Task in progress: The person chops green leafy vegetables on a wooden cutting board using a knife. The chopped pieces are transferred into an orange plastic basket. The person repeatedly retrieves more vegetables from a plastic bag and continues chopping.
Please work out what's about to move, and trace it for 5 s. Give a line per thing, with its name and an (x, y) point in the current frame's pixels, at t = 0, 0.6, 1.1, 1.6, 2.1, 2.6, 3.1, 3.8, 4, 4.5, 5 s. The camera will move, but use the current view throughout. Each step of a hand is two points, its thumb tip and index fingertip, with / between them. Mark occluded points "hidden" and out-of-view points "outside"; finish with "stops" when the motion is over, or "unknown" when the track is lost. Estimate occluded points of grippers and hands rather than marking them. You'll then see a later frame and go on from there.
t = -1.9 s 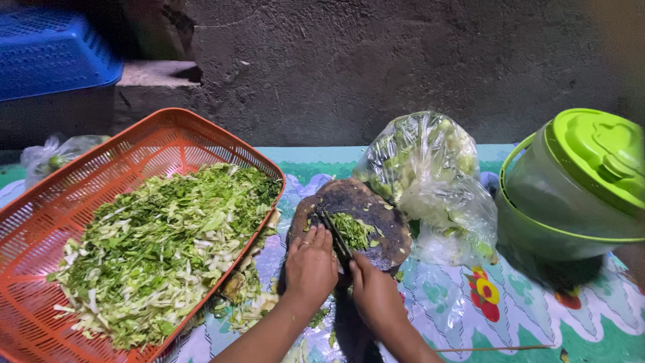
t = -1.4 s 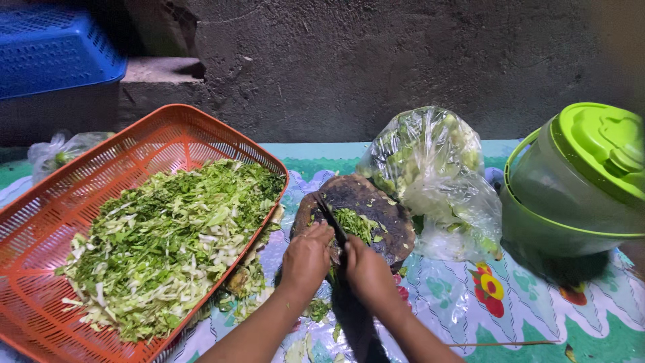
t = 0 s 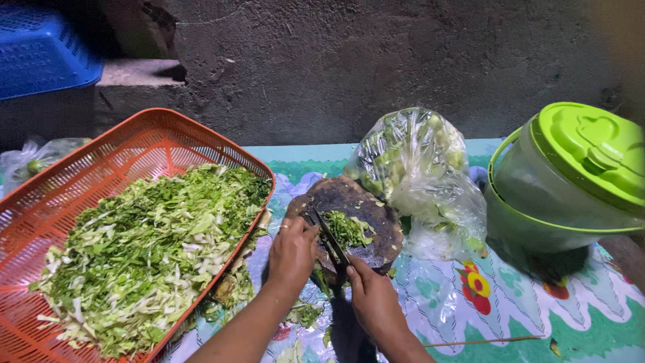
kitchen knife with dark handle: (334, 242) (325, 233) (332, 243) (324, 226) (327, 244) (329, 241) (322, 229) (319, 237) (320, 228) (325, 247) (327, 249)
left hand: (313, 244)/(317, 231) (315, 235)/(312, 235) (313, 227)/(309, 224) (307, 241)/(315, 230) (308, 245)/(316, 236) (307, 244)/(314, 239) (310, 248)/(316, 238) (309, 248)/(313, 239) (312, 247)/(312, 242) (311, 246)/(311, 241) (306, 248)/(310, 240)
right hand: (351, 270)/(350, 258) (336, 244)/(335, 237) (346, 266)/(346, 253) (335, 239)/(334, 233) (340, 268)/(341, 255) (345, 263)/(345, 256) (335, 240)/(332, 240) (335, 254)/(335, 251) (335, 241)/(333, 240) (340, 265)/(341, 257) (345, 271)/(344, 267)

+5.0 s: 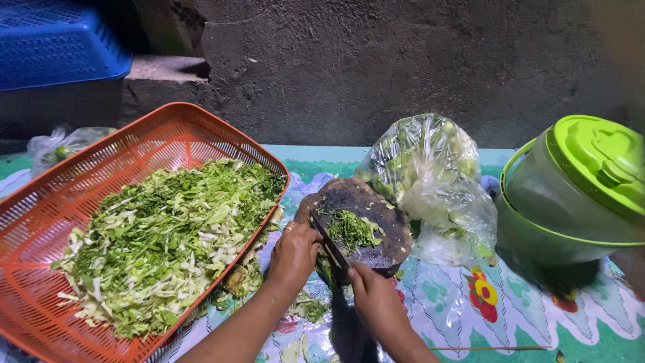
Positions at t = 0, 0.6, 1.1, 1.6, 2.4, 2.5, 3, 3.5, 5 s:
kitchen knife with dark handle: (335, 249) (342, 239) (394, 244) (348, 251) (319, 208) (334, 217) (335, 236) (335, 235) (360, 234)
bunch of shredded dark green leaves: (352, 230) (359, 232) (361, 231) (333, 230) (238, 188) hidden hidden hidden hidden
handful of green leaf scraps: (310, 309) (310, 309) (310, 309) (310, 309) (310, 309) (310, 309) (310, 309) (310, 309) (321, 266)
left hand: (314, 246)/(319, 239) (318, 248)/(319, 240) (360, 245)/(343, 209) (334, 236)/(326, 211) (267, 214)/(260, 189) (292, 225)/(289, 201) (287, 262)/(260, 235) (281, 280)/(274, 259) (316, 273)/(316, 262)
right hand: (351, 272)/(350, 267) (360, 255)/(355, 258) (406, 259)/(398, 265) (363, 251)/(355, 263) (322, 220)/(324, 214) (338, 231)/(338, 224) (344, 253)/(345, 244) (344, 253)/(343, 242) (368, 254)/(367, 245)

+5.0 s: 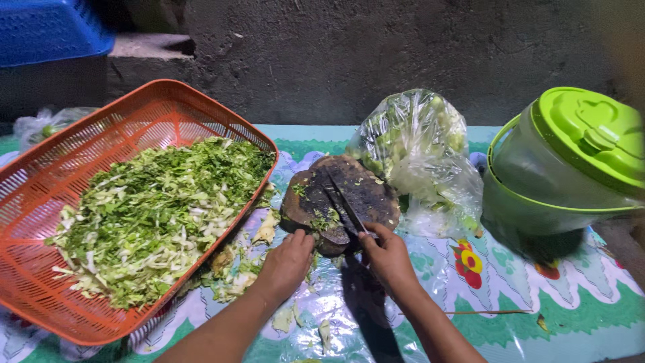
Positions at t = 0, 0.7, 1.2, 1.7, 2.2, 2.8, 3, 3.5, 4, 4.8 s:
kitchen knife with dark handle: (353, 215) (359, 213) (351, 213) (357, 211) (364, 215) (366, 217) (364, 218) (363, 216) (363, 216) (358, 218)
handful of green leaf scraps: (314, 247) (326, 211) (324, 212) (324, 212) (333, 212) (339, 216) stops
left hand: (310, 254)/(309, 243) (310, 213)/(307, 200) (304, 283)/(283, 239) (305, 260)/(306, 256) (332, 218)/(317, 187) (338, 217)/(334, 184) (333, 211)/(337, 197) (334, 231)/(332, 208) (337, 209)/(337, 198) (341, 229)/(333, 198)
right hand: (360, 234)/(360, 226) (364, 232)/(363, 224) (357, 233)/(356, 226) (365, 232)/(363, 222) (373, 234)/(370, 227) (374, 236)/(368, 232) (373, 238)/(367, 236) (370, 237)/(368, 234) (371, 237)/(367, 233) (365, 237)/(361, 236)

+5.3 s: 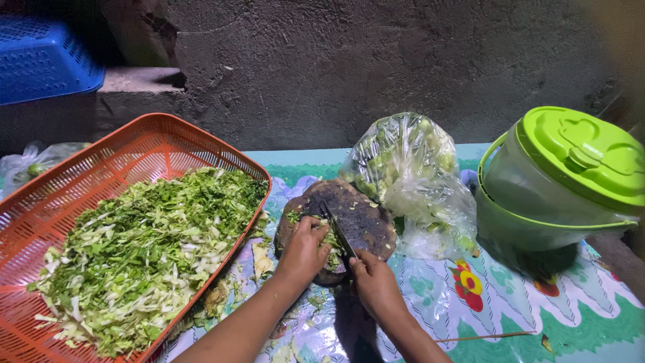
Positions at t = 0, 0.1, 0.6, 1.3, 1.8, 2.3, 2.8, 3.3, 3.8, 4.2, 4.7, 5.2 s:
kitchen knife with dark handle: (343, 239) (340, 241) (329, 240) (318, 225) (326, 239) (314, 229) (318, 233) (308, 234) (343, 227) (367, 228) (322, 258) (220, 213)
handful of green leaf scraps: (332, 247) (331, 248) (327, 251) (326, 245) (328, 248) (326, 239) (324, 244) (326, 240) (323, 247) (326, 242) (326, 241) (249, 198)
left hand: (328, 248)/(326, 227) (325, 246)/(325, 229) (321, 235)/(318, 231) (318, 234)/(318, 231) (316, 234)/(316, 229) (318, 235)/(316, 230) (315, 234)/(314, 229) (313, 234)/(313, 232) (308, 226)/(296, 208) (333, 263)/(316, 216) (321, 243)/(317, 215) (239, 195)/(216, 175)
right hand: (352, 261)/(349, 255) (352, 262)/(349, 257) (351, 271)/(351, 260) (339, 254)/(338, 252) (351, 263)/(351, 262) (335, 254)/(336, 255) (348, 257)/(348, 253) (335, 258)/(336, 259) (363, 246)/(363, 242) (387, 258)/(380, 258) (345, 271)/(337, 279) (274, 218)/(273, 217)

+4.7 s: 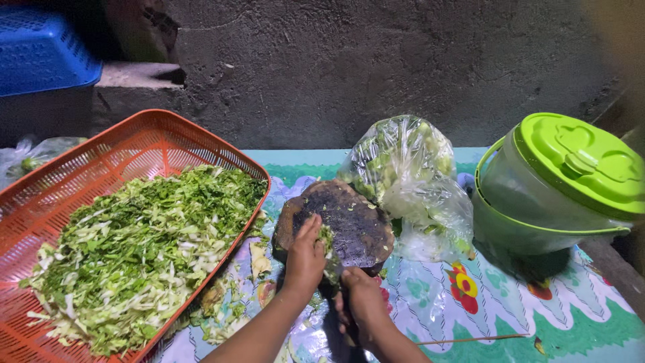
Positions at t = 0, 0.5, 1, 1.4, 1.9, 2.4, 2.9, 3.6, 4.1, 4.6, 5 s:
kitchen knife with dark handle: (334, 264) (241, 214) (276, 209) (374, 186) (424, 179) (406, 198) stops
handful of green leaf scraps: (326, 242) (250, 197) (252, 195) hidden hidden hidden hidden hidden hidden hidden hidden
clear plastic bag of vegetables: (407, 184) (407, 184) (407, 184) (407, 184) (407, 184) (435, 160) (411, 177) (406, 178) (403, 184) (403, 188) (395, 187)
bunch of pale green cabbage leaves: hidden hidden hidden hidden hidden hidden (394, 186) (387, 194) (392, 193) (411, 207) (374, 212)
left hand: (321, 243)/(318, 215) (241, 194)/(218, 173) (251, 216)/(232, 189) (301, 210)/(281, 184) (351, 203)/(335, 178) (381, 202)/(365, 166) (356, 176)/(357, 180) (377, 189)/(365, 184) (380, 183)/(369, 181) (377, 182)/(362, 179) (361, 202)/(355, 196)
right hand: (345, 273)/(337, 281) (275, 217)/(274, 216) (299, 234)/(300, 222) (349, 217)/(344, 210) (383, 217)/(382, 209) (390, 193)/(386, 183) (401, 190)/(395, 181) (396, 183)/(398, 184) (392, 197)/(388, 193) (424, 228)/(417, 211) (376, 228)/(369, 221)

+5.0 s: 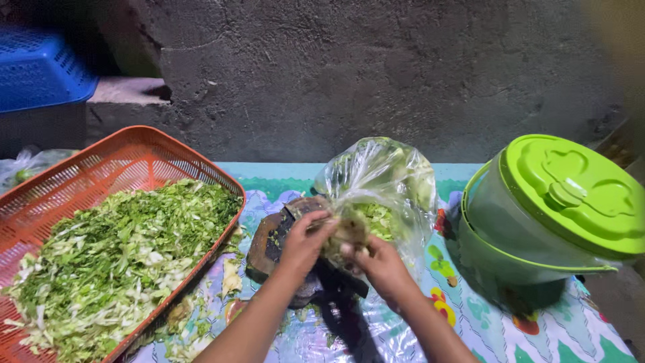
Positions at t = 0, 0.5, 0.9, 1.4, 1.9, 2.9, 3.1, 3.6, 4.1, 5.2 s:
kitchen knife with dark handle: (314, 247) (314, 247) (314, 247) (314, 247) (314, 247) (297, 250) stops
bunch of pale green cabbage leaves: (346, 234) (288, 234) (262, 245) (273, 250) (287, 265) (281, 251) (286, 252) (285, 252) (291, 244) (290, 245)
left hand: (330, 224)/(328, 215) (234, 212)/(271, 219) (259, 237)/(236, 236) (245, 229)/(242, 252) (268, 275)/(286, 248) (290, 278)/(282, 237) (283, 280)/(279, 239) (279, 277)/(272, 241) (285, 261)/(280, 238) (288, 269)/(284, 235)
right hand: (344, 252)/(340, 243) (374, 244)/(375, 238) (347, 233)/(348, 224) (281, 301)/(281, 273) (351, 255)/(355, 235) (332, 260)/(343, 236) (331, 259)/(339, 233) (290, 281)/(288, 255) (301, 262)/(307, 233) (300, 279)/(293, 247)

